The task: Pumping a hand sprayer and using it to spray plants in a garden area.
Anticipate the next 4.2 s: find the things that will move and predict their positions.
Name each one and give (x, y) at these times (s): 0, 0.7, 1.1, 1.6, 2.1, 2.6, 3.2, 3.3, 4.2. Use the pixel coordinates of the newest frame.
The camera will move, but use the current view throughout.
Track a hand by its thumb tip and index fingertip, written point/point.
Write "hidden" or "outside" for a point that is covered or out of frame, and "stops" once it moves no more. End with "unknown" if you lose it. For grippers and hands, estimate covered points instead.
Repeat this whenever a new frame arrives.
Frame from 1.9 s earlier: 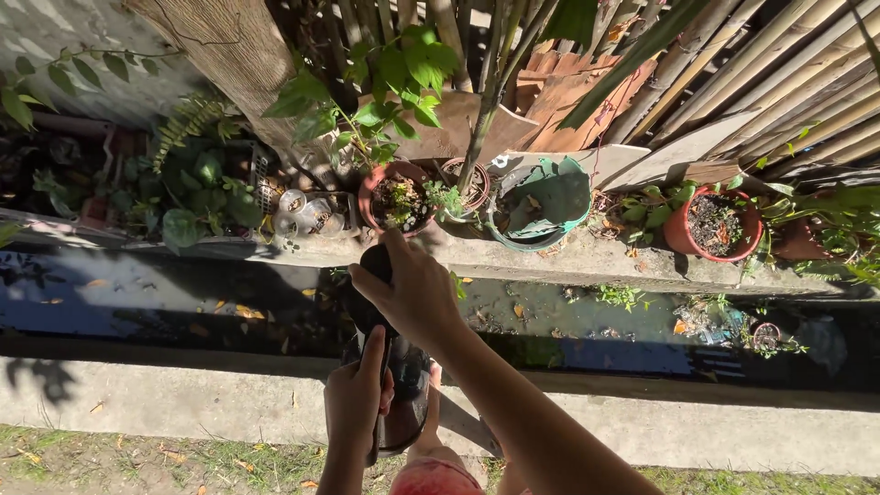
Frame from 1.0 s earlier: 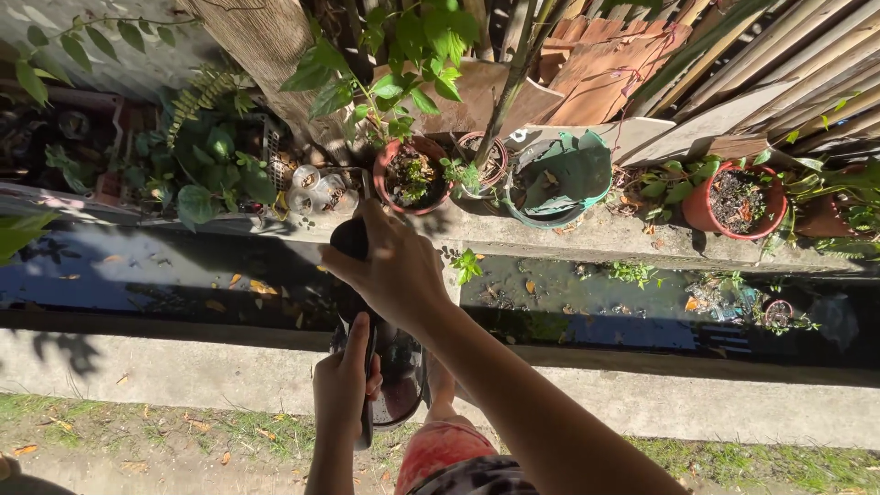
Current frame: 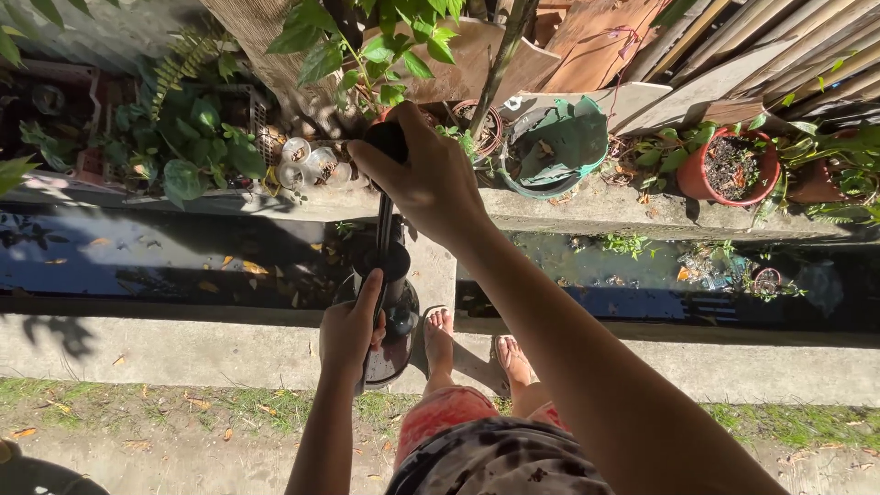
black hand pump sprayer: (381, 272) (364, 285) (369, 273) (421, 256) (446, 231) (440, 238) (418, 255) (410, 256) (403, 236)
left hand: (378, 274)/(379, 332) (366, 292)/(370, 342) (369, 283)/(371, 335) (416, 262)/(415, 316) (441, 241)/(434, 304) (435, 248)/(426, 307) (413, 256)/(410, 316) (407, 259)/(406, 318) (435, 300)/(422, 282)
right hand: (351, 152)/(382, 141) (301, 173)/(335, 148) (319, 155)/(350, 137) (395, 145)/(425, 126) (449, 114)/(469, 87) (454, 118)/(472, 101) (403, 140)/(420, 112) (391, 149)/(408, 108) (398, 258)/(399, 276)

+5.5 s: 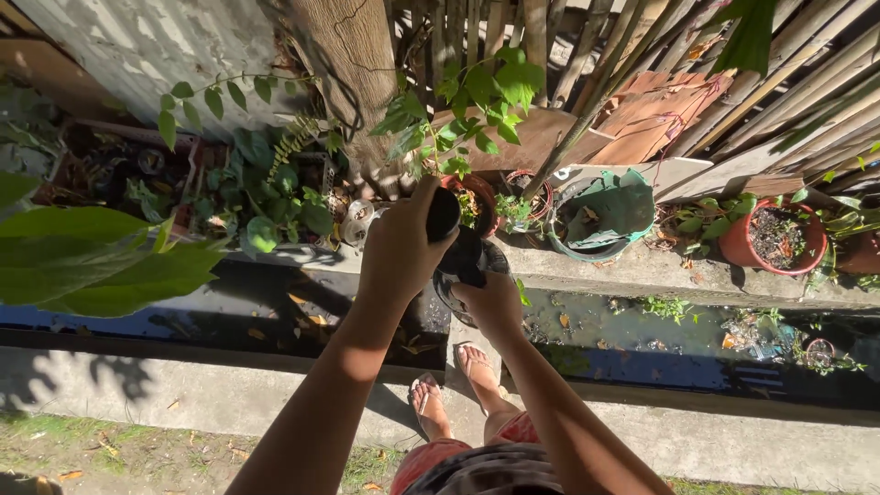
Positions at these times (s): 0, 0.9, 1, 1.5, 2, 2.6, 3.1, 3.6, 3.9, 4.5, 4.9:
black hand pump sprayer: (465, 257) (511, 226) (519, 225) (519, 227) (510, 241) (461, 265) (402, 304) (391, 368) (414, 390) (333, 434) outside
left hand: (458, 229)/(436, 179) (518, 134)/(499, 91) (522, 133)/(498, 89) (524, 138)/(503, 94) (515, 187)/(489, 152) (456, 238)/(415, 204) (386, 268)/(344, 244) (373, 355)/(347, 308) (393, 371)/(371, 339) (307, 420)/(278, 399) outside
right hand: (455, 287)/(467, 297) (503, 269)/(512, 275) (508, 260)/(518, 268) (512, 259)/(519, 264) (510, 266)/(520, 273) (457, 291)/(467, 297) (409, 328)/(421, 331) (394, 382)/(400, 388) (413, 400)/(419, 411) (349, 440)/(359, 445) outside

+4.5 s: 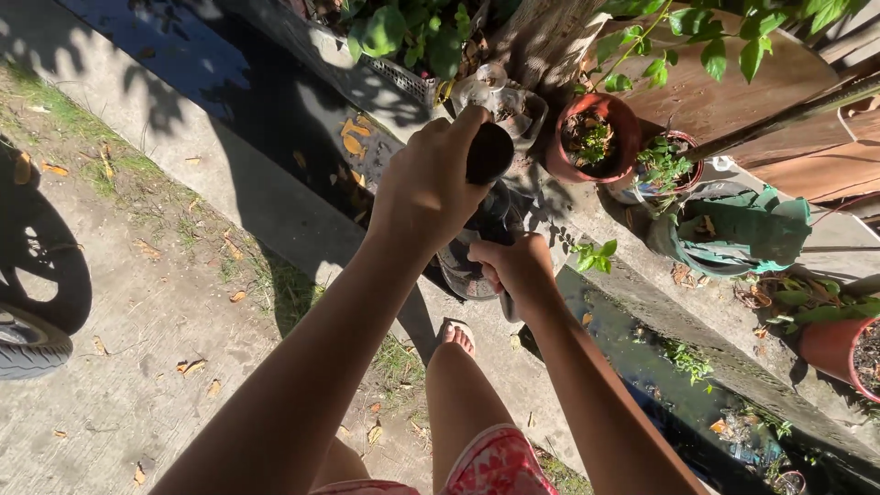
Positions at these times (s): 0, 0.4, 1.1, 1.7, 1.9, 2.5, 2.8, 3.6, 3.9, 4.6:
black hand pump sprayer: (487, 223) (254, 273) outside outside outside outside outside outside outside outside
left hand: (485, 177)/(482, 116) (232, 248)/(211, 178) outside outside outside outside outside outside outside outside
right hand: (476, 251)/(489, 262) (274, 293)/(282, 301) outside outside outside/(61, 11) outside outside outside outside outside

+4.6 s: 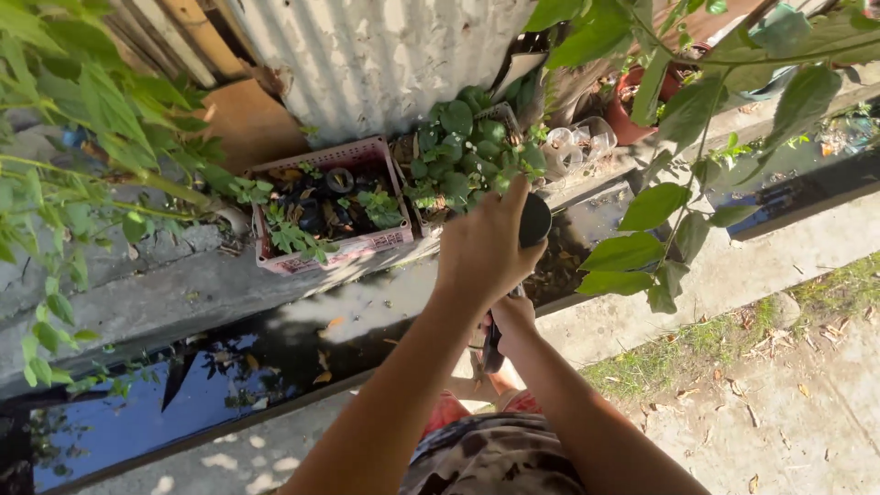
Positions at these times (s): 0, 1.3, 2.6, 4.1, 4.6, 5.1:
black hand pump sprayer: (498, 275) (480, 275) (478, 257) (414, 277) (400, 285) (406, 265)
left hand: (543, 242)/(521, 186) (454, 252)/(465, 296) (492, 294)/(484, 317) (423, 315)/(415, 337) (410, 322)/(404, 340) (420, 297)/(411, 315)
right hand: (481, 286)/(486, 302) (466, 299)/(470, 304) (473, 216)/(515, 200) (401, 215)/(430, 207) (397, 223)/(427, 225) (421, 169)/(453, 177)

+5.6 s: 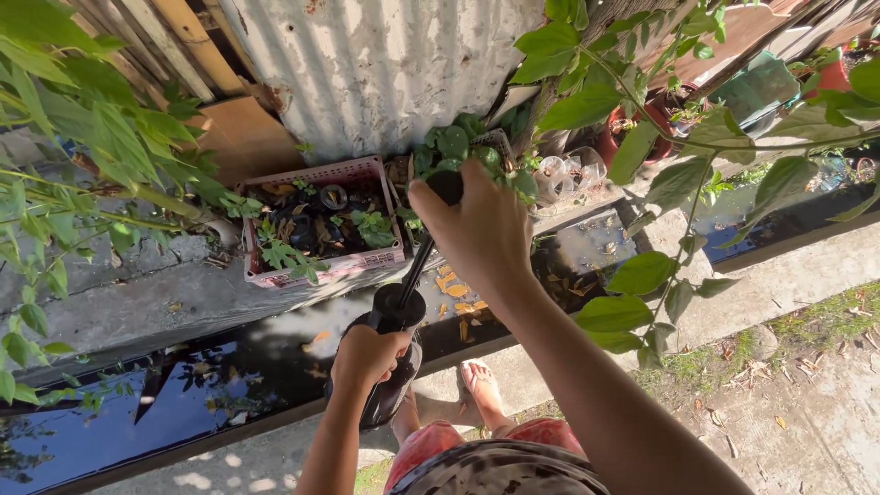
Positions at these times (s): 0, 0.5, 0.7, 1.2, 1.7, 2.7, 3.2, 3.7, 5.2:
black hand pump sprayer: (393, 313) (424, 313) (436, 312) (454, 326) (471, 329) (440, 339) (470, 332) (476, 329) (445, 335)
left hand: (403, 344)/(394, 362) (430, 346)/(419, 364) (443, 342)/(437, 361) (466, 356)/(463, 373) (478, 362)/(472, 377) (454, 359)/(450, 372) (477, 361)/(470, 374) (484, 359)/(478, 371) (458, 364)/(454, 377)
right hand: (417, 191)/(450, 204) (425, 237)/(454, 243) (437, 214)/(466, 207) (445, 283)/(472, 277) (473, 262)/(498, 276) (419, 248)/(462, 249) (474, 245)/(505, 260) (473, 274)/(506, 284) (429, 292)/(453, 300)

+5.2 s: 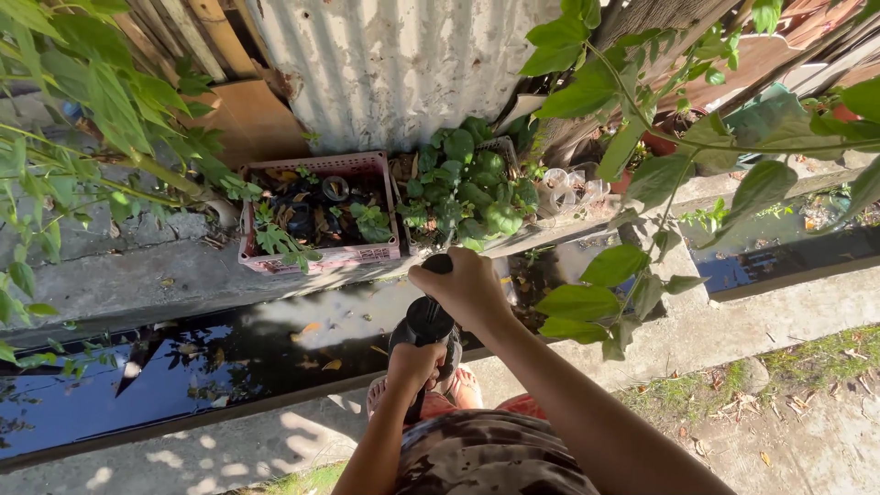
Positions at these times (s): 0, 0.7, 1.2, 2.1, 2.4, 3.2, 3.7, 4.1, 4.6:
black hand pump sprayer: (429, 323) (416, 320) (387, 338) (349, 358) (349, 369) (359, 371) (358, 361) (363, 356) (344, 365)
left hand: (441, 356)/(436, 368) (432, 350)/(425, 364) (415, 358)/(412, 373) (390, 375)/(390, 388) (388, 390)/(388, 403) (398, 391)/(398, 403) (401, 381)/(399, 395) (400, 376)/(400, 390) (386, 373)/(387, 385)
right hand: (416, 274)/(440, 285) (398, 270)/(422, 283) (346, 299)/(371, 296) (274, 326)/(315, 317) (290, 328)/(324, 326) (304, 338)/(335, 334) (303, 326)/(323, 287) (319, 300)/(340, 270) (276, 321)/(295, 293)

